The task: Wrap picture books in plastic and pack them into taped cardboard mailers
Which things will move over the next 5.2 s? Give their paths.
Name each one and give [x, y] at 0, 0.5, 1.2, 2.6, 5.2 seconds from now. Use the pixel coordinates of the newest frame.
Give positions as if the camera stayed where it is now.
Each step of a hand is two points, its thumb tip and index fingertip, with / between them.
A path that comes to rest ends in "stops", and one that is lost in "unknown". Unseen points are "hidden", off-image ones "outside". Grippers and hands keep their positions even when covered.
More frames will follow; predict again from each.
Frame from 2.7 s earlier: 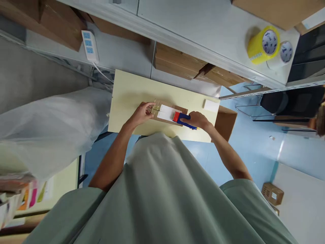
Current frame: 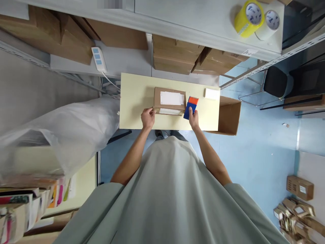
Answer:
orange and blue tape dispenser: [191, 108] [194, 116] [197, 127] [197, 129] [195, 119]
left hand: [155, 110]/[155, 109] [156, 118]/[155, 109] [189, 129]/[191, 127] [194, 134]/[190, 130] unknown

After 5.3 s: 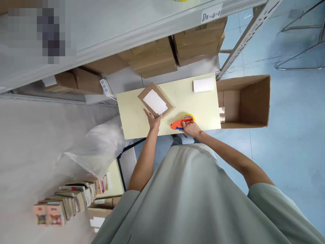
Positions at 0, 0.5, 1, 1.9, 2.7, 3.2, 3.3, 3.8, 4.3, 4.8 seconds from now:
small brown cardboard mailer with white labels: [156, 102] [158, 100] [160, 101] [164, 111] [163, 113] [158, 112] [159, 112] [160, 112] [157, 112] [144, 116]
orange and blue tape dispenser: [183, 123] [180, 122] [196, 114] [180, 119] [191, 110] [180, 121] [182, 121] [192, 109] [182, 104] [156, 74]
left hand: [162, 113]/[150, 106] [172, 106]/[154, 103] [170, 113]/[155, 102] [177, 105]/[158, 101] [177, 115]/[163, 102] [174, 122]/[173, 113] [173, 122]/[173, 113] [172, 123]/[174, 114] [172, 122]/[174, 115] [146, 93]/[145, 84]
right hand: [180, 130]/[183, 122] [178, 129]/[181, 123] [193, 121]/[196, 116] [180, 123]/[178, 123] [194, 114]/[191, 113] [181, 125]/[179, 124] [185, 126]/[182, 125] [194, 113]/[192, 111] [177, 108]/[181, 106] [151, 83]/[160, 74]

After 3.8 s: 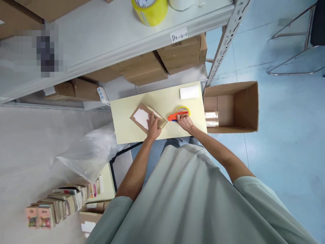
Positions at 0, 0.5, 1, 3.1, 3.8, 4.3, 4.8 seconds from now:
small brown cardboard mailer with white labels: [147, 119] [145, 119] [126, 124] [142, 124] [147, 122] [162, 112] [160, 113]
orange and blue tape dispenser: [179, 115] [170, 111] [139, 86] [94, 36] stops
left hand: [160, 129]/[162, 120] [160, 128]/[162, 121] [128, 103]/[125, 96] [140, 124]/[141, 125] [146, 121]/[143, 125] [156, 118]/[155, 119] [151, 128]/[148, 118]
right hand: [181, 119]/[180, 117] [164, 114]/[168, 112] [132, 94]/[140, 86] unknown

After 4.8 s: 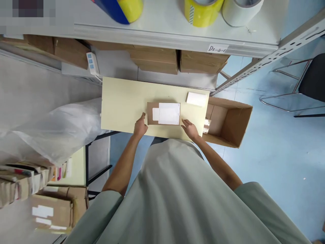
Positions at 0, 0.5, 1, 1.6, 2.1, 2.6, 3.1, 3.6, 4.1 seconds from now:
white adhesive label: [196, 99] [196, 99] [196, 99] [196, 99] [196, 99] [195, 99] [196, 99] [191, 94] [179, 95]
left hand: [147, 124]/[146, 112] [180, 100]/[181, 90] [189, 104]/[187, 91] [188, 102]/[187, 92] [192, 97]/[192, 95] [187, 97]/[189, 96] [188, 97]/[189, 93] [187, 89]/[184, 92] [173, 87]/[172, 91]
right hand: [182, 125]/[180, 120] [199, 107]/[198, 103] [201, 106]/[197, 105] [201, 106]/[197, 105] [198, 104]/[197, 103] [200, 101]/[201, 103] [204, 99]/[202, 103] [188, 95]/[186, 97] [187, 92]/[188, 97]

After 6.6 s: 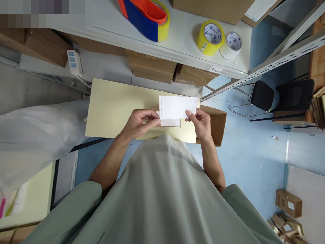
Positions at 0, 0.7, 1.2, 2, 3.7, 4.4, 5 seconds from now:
white adhesive label: [178, 107] [169, 107] [157, 118] [162, 126] [129, 111] [170, 121] [174, 122]
left hand: [162, 121]/[158, 124] [159, 119]/[154, 121] [160, 124]/[156, 127] [160, 130]/[158, 133] [72, 86]/[43, 75] [172, 119]/[162, 122] [167, 120]/[163, 123]
right hand: [186, 110]/[188, 118] [179, 110]/[181, 118] [165, 122]/[164, 121] [167, 127]/[169, 131] [135, 110]/[142, 117] [171, 124]/[172, 129] [179, 126]/[179, 127]

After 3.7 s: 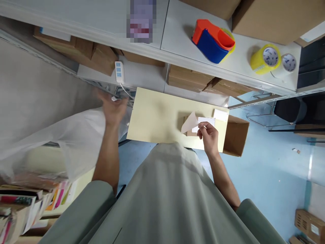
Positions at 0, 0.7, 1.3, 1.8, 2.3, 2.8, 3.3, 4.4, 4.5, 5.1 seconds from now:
white adhesive label: [190, 123] [220, 133] [218, 132] [215, 130] [207, 133] [200, 125] stops
left hand: [138, 97]/[118, 87] [224, 132]/[210, 133] [214, 131]/[207, 132] [211, 129]/[206, 130] [202, 131]/[196, 132] [192, 124]/[191, 126] stops
right hand: [200, 123]/[199, 128] [223, 136]/[220, 139] [224, 137]/[220, 137] [223, 131]/[219, 134] [217, 133]/[215, 137] [209, 126]/[208, 129] [209, 126]/[208, 128] [197, 128]/[198, 130] [196, 125]/[197, 127] [195, 123]/[196, 126]

